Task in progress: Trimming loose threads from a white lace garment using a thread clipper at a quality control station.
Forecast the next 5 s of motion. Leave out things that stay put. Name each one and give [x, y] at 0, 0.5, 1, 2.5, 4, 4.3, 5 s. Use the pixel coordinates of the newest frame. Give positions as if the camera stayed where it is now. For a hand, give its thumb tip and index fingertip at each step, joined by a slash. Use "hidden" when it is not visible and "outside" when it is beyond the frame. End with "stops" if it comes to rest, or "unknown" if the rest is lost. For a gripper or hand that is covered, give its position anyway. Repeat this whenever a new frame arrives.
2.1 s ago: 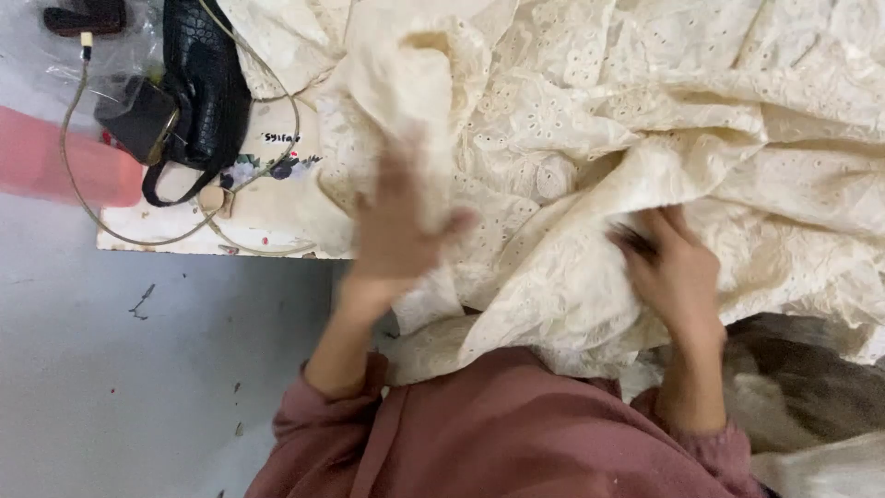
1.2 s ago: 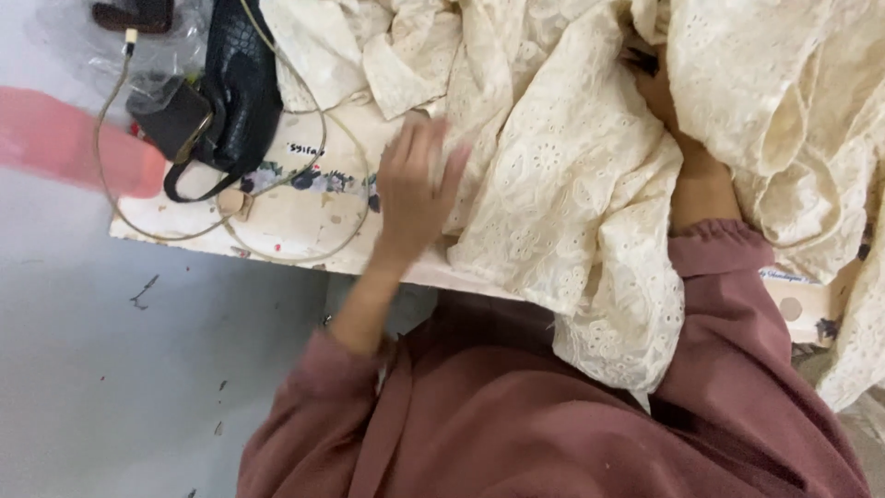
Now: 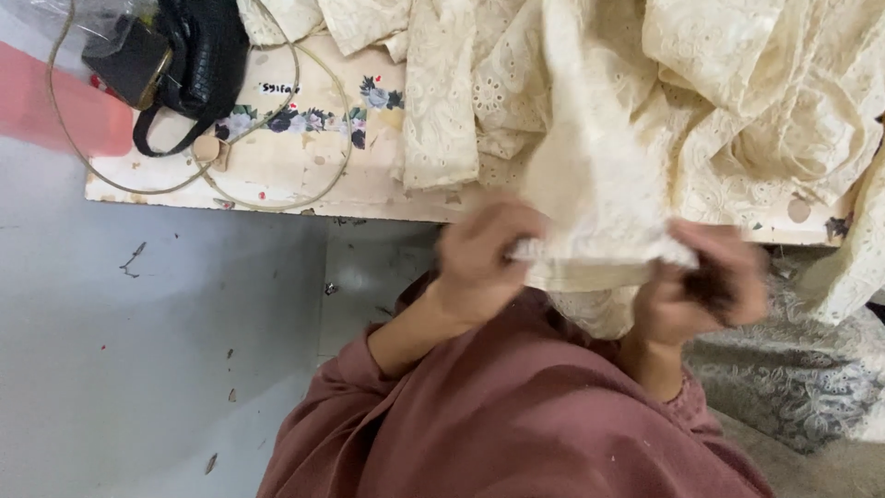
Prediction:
cream lace garment: [608, 131] [622, 147] [630, 137] [635, 133] [664, 105] [653, 116] [655, 117]
black thread clipper: [708, 288] [800, 296] [827, 296] [736, 301] [690, 272] [751, 383] [672, 259]
left hand: [548, 243]/[542, 237] [521, 220]/[534, 170] [575, 260]/[570, 235] [630, 258]/[622, 247] [633, 237]/[651, 227] [606, 221]/[616, 230] [621, 239]/[621, 245]
right hand: [676, 243]/[686, 239] [756, 209]/[782, 255] [851, 301]/[871, 258] [704, 306]/[741, 282] [643, 231]/[663, 212] [715, 410]/[687, 342] [655, 260]/[687, 252]

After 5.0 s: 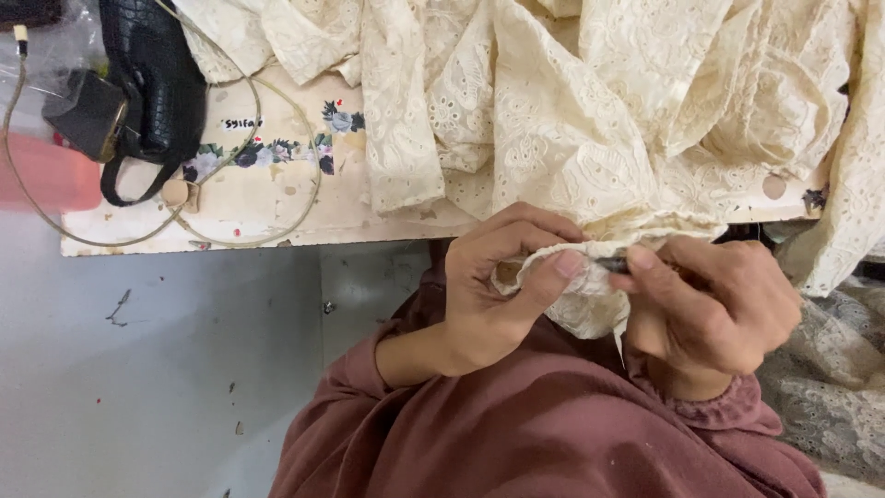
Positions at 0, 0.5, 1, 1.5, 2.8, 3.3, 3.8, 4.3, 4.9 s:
cream lace garment: [595, 131] [593, 118] [611, 124] [595, 175] [592, 174] [601, 172] [596, 181] [600, 175] [583, 172]
black thread clipper: [636, 266] [664, 264] [683, 374] outside [652, 354] [744, 320] [656, 370] [700, 340] hidden
left hand: [576, 257]/[578, 261] [543, 277]/[550, 279] [585, 275]/[587, 265] [572, 286]/[569, 273] [580, 309]/[563, 331] [613, 320]/[630, 313] [609, 303]/[624, 298] [602, 314]/[608, 301] [428, 277]/[478, 272]
right hand: [621, 267]/[650, 258] [610, 234]/[638, 208] [615, 285]/[608, 284] [681, 476]/[623, 454] [622, 325]/[669, 287] [676, 319]/[657, 308] [633, 315]/[643, 297] [656, 328]/[651, 289] [710, 294]/[691, 287]

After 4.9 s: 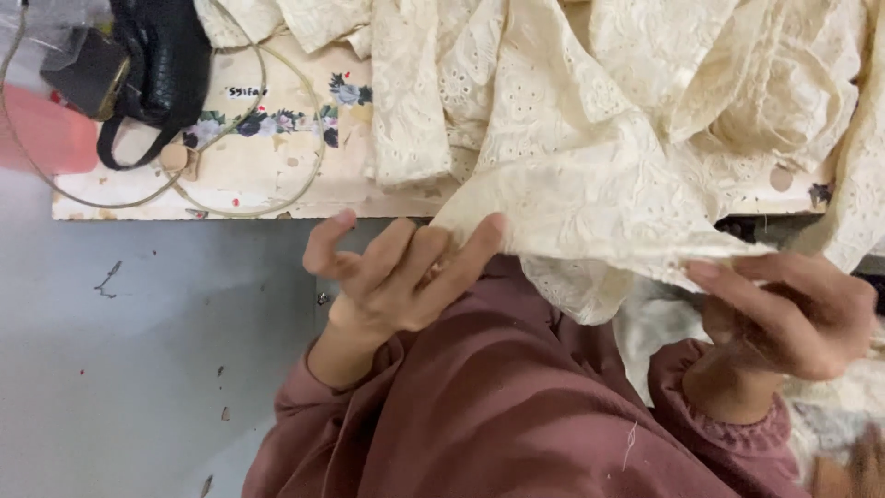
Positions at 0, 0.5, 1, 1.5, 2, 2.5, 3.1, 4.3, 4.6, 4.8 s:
cream lace garment: [602, 131] [644, 152] [584, 86] [551, 106] [560, 124] [561, 127] [555, 110] [552, 118] stops
black thread clipper: hidden hidden hidden [564, 284] [729, 228] [716, 176] [591, 316] [593, 273] [734, 341] [587, 293]
left hand: [439, 232]/[491, 228] [485, 213]/[431, 147] [298, 226]/[271, 203] [514, 255]/[476, 259] [411, 221]/[414, 188] [428, 231]/[439, 197] [508, 247]/[505, 221] [513, 259]/[484, 209] [492, 244]/[451, 195] [500, 253]/[466, 206]
right hand: [723, 266]/[702, 260] [880, 302]/outside [760, 258]/[769, 196] [529, 245]/[534, 231] [685, 186]/[700, 205] [654, 175]/[680, 135] [529, 237]/[545, 236] [539, 237]/[555, 233] [641, 336]/[672, 343] [548, 243]/[558, 239]

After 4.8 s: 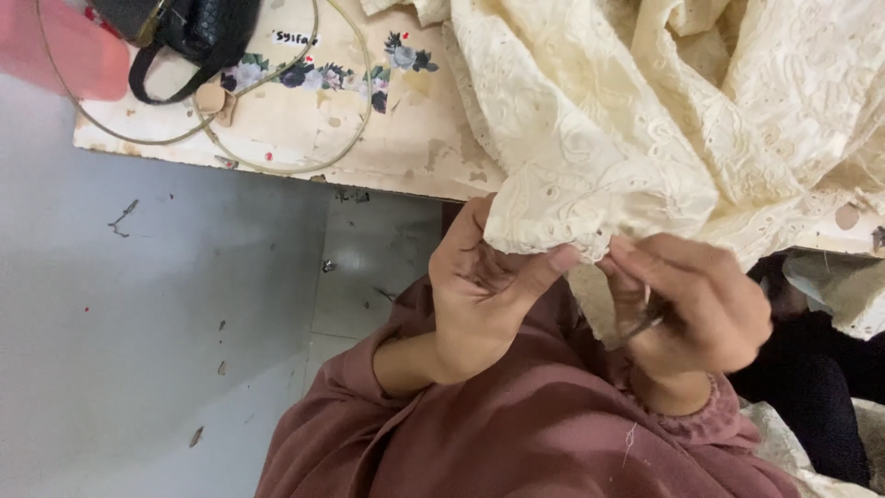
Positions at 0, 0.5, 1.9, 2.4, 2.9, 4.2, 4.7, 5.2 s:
cream lace garment: [650, 125] [648, 120] [646, 128] [663, 128] [679, 123] stops
black thread clipper: [647, 315] [680, 304] [631, 273] [740, 266] [684, 343] [682, 274] [674, 273] [858, 394]
left hand: [565, 259]/[535, 202] [564, 256]/[526, 204] [561, 259]/[523, 191] [639, 251]/[627, 225] [623, 252]/[632, 254] [614, 255]/[621, 257] stops
right hand: [610, 255]/[624, 253] [645, 276]/[638, 253] [628, 272]/[649, 257] [677, 258]/[654, 267] [647, 271]/[667, 252] [670, 280]/[719, 267] [679, 283]/[714, 289] [870, 472]/[855, 451]

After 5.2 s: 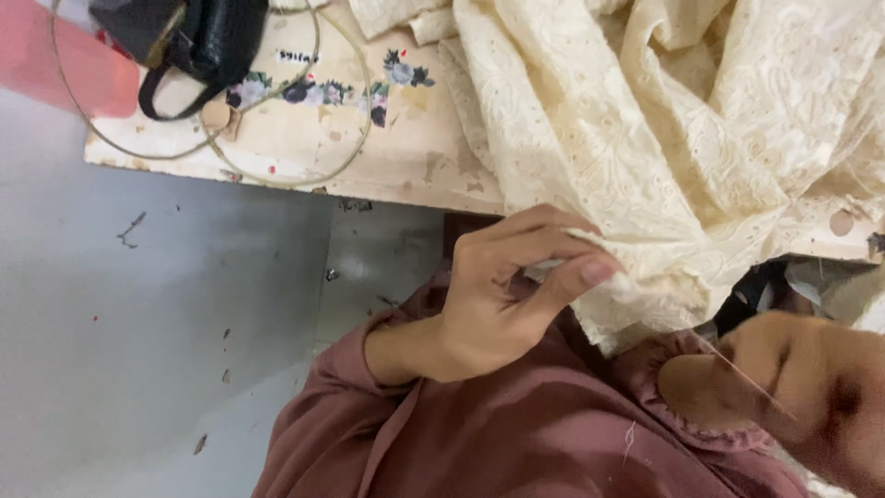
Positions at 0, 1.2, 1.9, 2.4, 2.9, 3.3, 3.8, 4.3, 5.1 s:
cream lace garment: [650, 138] [662, 155] [654, 151] [657, 155] [649, 152] [653, 153] [647, 151] [653, 151] [661, 146]
black thread clipper: [843, 398] [699, 337] [668, 315] [665, 364] [711, 362] [633, 301] [715, 304] [729, 354] [760, 331]
left hand: [604, 266]/[611, 270] [561, 352]/[590, 319] [526, 321]/[578, 315] [516, 316]/[563, 319] [528, 319]/[560, 310] [576, 333]/[583, 316] [620, 255]/[587, 234] [603, 297]/[608, 292] [580, 286]/[579, 277]
right hand: [854, 474]/[845, 455] [688, 358]/[741, 322] [648, 327]/[682, 307] [611, 310]/[629, 287] [764, 382]/[709, 333] [636, 311]/[657, 289] [668, 294]/[662, 293] [672, 313]/[676, 273] [738, 316]/[742, 283]

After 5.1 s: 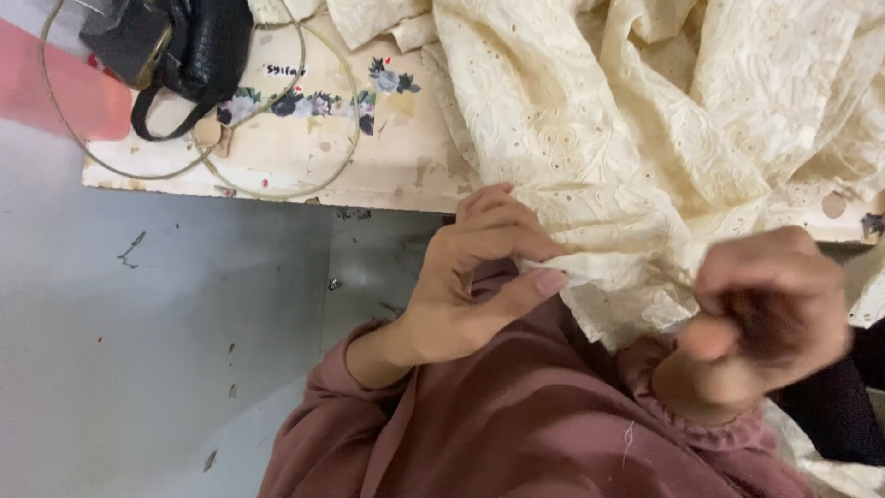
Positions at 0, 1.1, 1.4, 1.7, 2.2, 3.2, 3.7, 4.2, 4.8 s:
cream lace garment: [636, 138] [598, 148] [605, 119] [614, 96] [621, 103] [636, 124] [651, 124] [673, 119] [667, 94]
black thread clipper: [747, 318] [616, 293] [595, 277] [630, 239] [793, 218] outside [725, 270] outside hidden
left hand: [564, 281]/[563, 272] [387, 227]/[405, 258] [444, 249]/[409, 247] [399, 177]/[383, 181] [427, 168]/[455, 206] [616, 240]/[632, 213] [655, 178]/[649, 90] [584, 102]/[571, 81] [399, 101]/[383, 79]
right hand: [724, 304]/[727, 271] [596, 285]/[597, 267] [541, 275]/[549, 271] [608, 245]/[611, 217] [724, 238]/[702, 257] [858, 177]/[858, 182] [704, 242]/[701, 231] [834, 214]/[855, 213] unknown

